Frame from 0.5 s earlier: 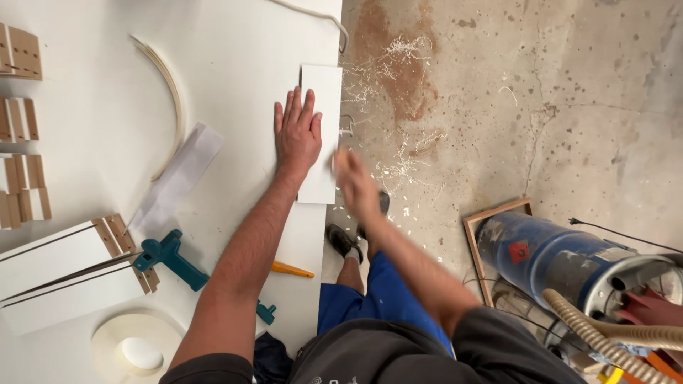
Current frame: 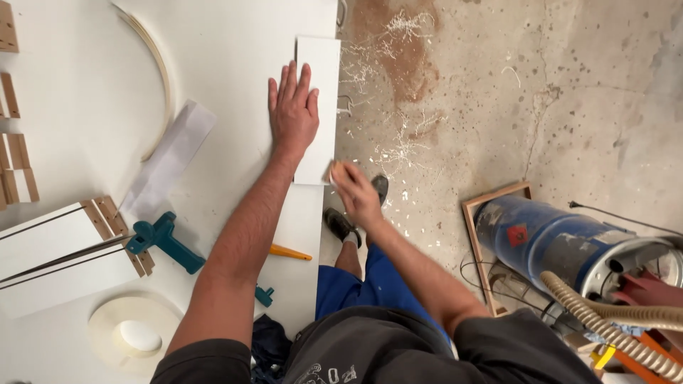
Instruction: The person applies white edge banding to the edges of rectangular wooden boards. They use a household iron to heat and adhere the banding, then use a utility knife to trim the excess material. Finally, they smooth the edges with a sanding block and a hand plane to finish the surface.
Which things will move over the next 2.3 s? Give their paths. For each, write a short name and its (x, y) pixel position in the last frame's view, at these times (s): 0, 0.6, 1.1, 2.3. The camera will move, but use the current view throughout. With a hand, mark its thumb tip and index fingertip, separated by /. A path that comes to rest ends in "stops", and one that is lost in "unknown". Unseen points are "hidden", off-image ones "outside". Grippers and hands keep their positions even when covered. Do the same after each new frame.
small tan sanding block: (337, 172) (335, 170) (339, 47) (325, 150)
right hand: (335, 183)/(332, 170) (334, 186)/(333, 171) (332, 61)/(335, 38) (324, 160)/(315, 151)

